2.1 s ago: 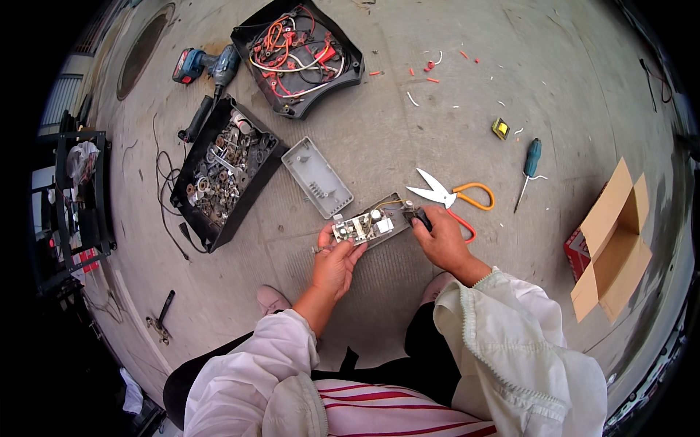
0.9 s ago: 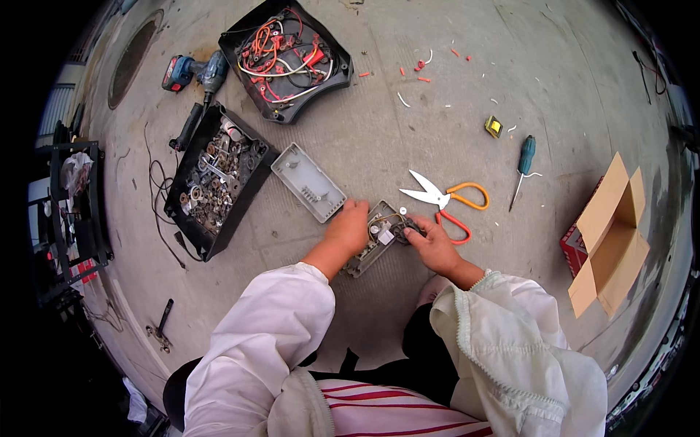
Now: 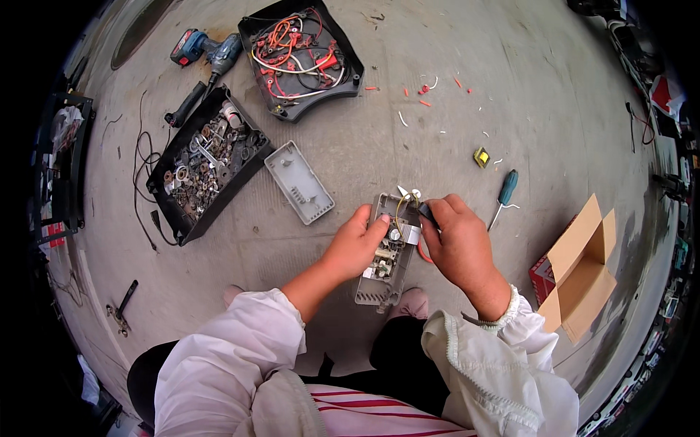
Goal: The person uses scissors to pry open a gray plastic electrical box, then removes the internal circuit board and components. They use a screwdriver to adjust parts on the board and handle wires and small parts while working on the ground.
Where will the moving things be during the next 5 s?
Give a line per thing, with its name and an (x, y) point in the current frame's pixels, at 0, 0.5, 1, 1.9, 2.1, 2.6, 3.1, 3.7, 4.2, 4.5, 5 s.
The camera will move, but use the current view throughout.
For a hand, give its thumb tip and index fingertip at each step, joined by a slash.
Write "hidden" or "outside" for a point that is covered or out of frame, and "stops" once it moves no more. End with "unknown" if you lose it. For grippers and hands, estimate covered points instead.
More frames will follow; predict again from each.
gray plastic box base: (386, 253) (387, 267) (390, 263) (377, 263) (375, 259) (373, 259) (383, 257) (382, 269) (387, 274) (384, 276) (377, 269)
circuit board: (388, 251) (389, 264) (392, 259) (379, 255) (376, 253) (373, 255) (382, 259) (383, 269) (388, 273) (383, 273) (374, 266)
small black fan: (427, 213) (422, 213) (411, 213) (401, 206) (400, 204) (392, 212) (392, 218) (400, 223) (409, 225) (402, 226) (380, 220)
left hand: (385, 216)/(383, 225) (394, 218)/(400, 227) (386, 211)/(390, 224) (369, 194)/(393, 206) (354, 185)/(394, 207) (375, 198)/(392, 212) (395, 221)/(390, 210) (408, 230)/(389, 220) (415, 233)/(392, 222) (406, 226)/(389, 225) (373, 214)/(382, 209)
right hand: (428, 223)/(429, 206) (420, 220)/(418, 205) (420, 224)/(419, 208) (418, 226)/(405, 188) (418, 221)/(422, 176) (404, 234)/(406, 186) (412, 228)/(406, 197) (417, 234)/(413, 215) (420, 232)/(418, 217) (408, 233)/(406, 219) (398, 242)/(399, 202)

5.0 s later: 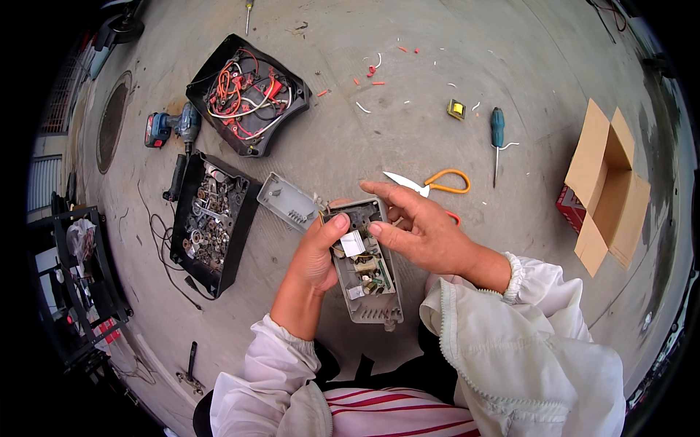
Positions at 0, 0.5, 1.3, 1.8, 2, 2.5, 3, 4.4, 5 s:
gray plastic box base: (366, 263) (370, 248) (367, 251) (374, 264) (374, 264) (373, 261) (369, 260) (192, 245) (210, 239)
circuit board: (364, 261) (372, 256) (368, 252) (374, 260) (375, 263) (373, 262) (369, 260) (192, 246) (211, 241)
small black fan: (354, 216) (357, 220) (369, 196) (398, 210) (399, 213) (397, 208) (395, 207) (153, 225) (187, 216)
left hand: (341, 214)/(357, 205) (371, 224)/(352, 202) (323, 194)/(380, 193) (352, 206)/(396, 221) (353, 208)/(395, 222) (351, 203)/(393, 217) (352, 204)/(388, 213) (142, 242)/(175, 209) (173, 233)/(198, 207)
right hand: (372, 232)/(368, 192) (378, 225)/(371, 196) (386, 190)/(376, 192) (383, 194)/(373, 185) (381, 196)/(373, 190) (383, 192)/(371, 189) (376, 193)/(367, 189) (228, 265)/(232, 240) (233, 264)/(212, 246)

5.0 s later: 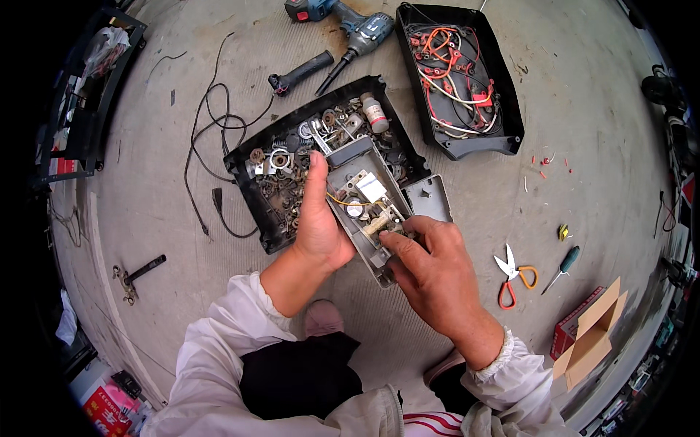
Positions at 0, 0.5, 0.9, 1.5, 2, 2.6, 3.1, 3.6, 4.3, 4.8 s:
gray plastic box base: (370, 210) (371, 229) (360, 233) (361, 231) (365, 235) (368, 237) (363, 231) (360, 225) (360, 221) (356, 217)
circuit board: (370, 212) (370, 235) (363, 237) (364, 236) (366, 236) (365, 231) (359, 224) (355, 220) (355, 217) (352, 214)
small black fan: (349, 152) (360, 165) (357, 161) (357, 162) (362, 169) (364, 163) (353, 157) (344, 153) (340, 148) (333, 149)
left hand: (304, 154)/(373, 155) (290, 168)/(376, 167) (269, 178)/(357, 149) (273, 181)/(361, 151) (298, 183)/(366, 155) (310, 167)/(384, 180) (304, 164)/(377, 178) (300, 162)/(371, 173) (293, 162)/(364, 166) (291, 161)/(358, 163)
right hand: (401, 267)/(396, 234) (401, 280)/(387, 261) (389, 281)/(380, 270) (385, 282)/(378, 270) (388, 285)/(380, 267) (398, 280)/(390, 260) (414, 285)/(426, 272) (411, 293)/(421, 281) (413, 282)/(421, 279) (411, 279)/(420, 273)

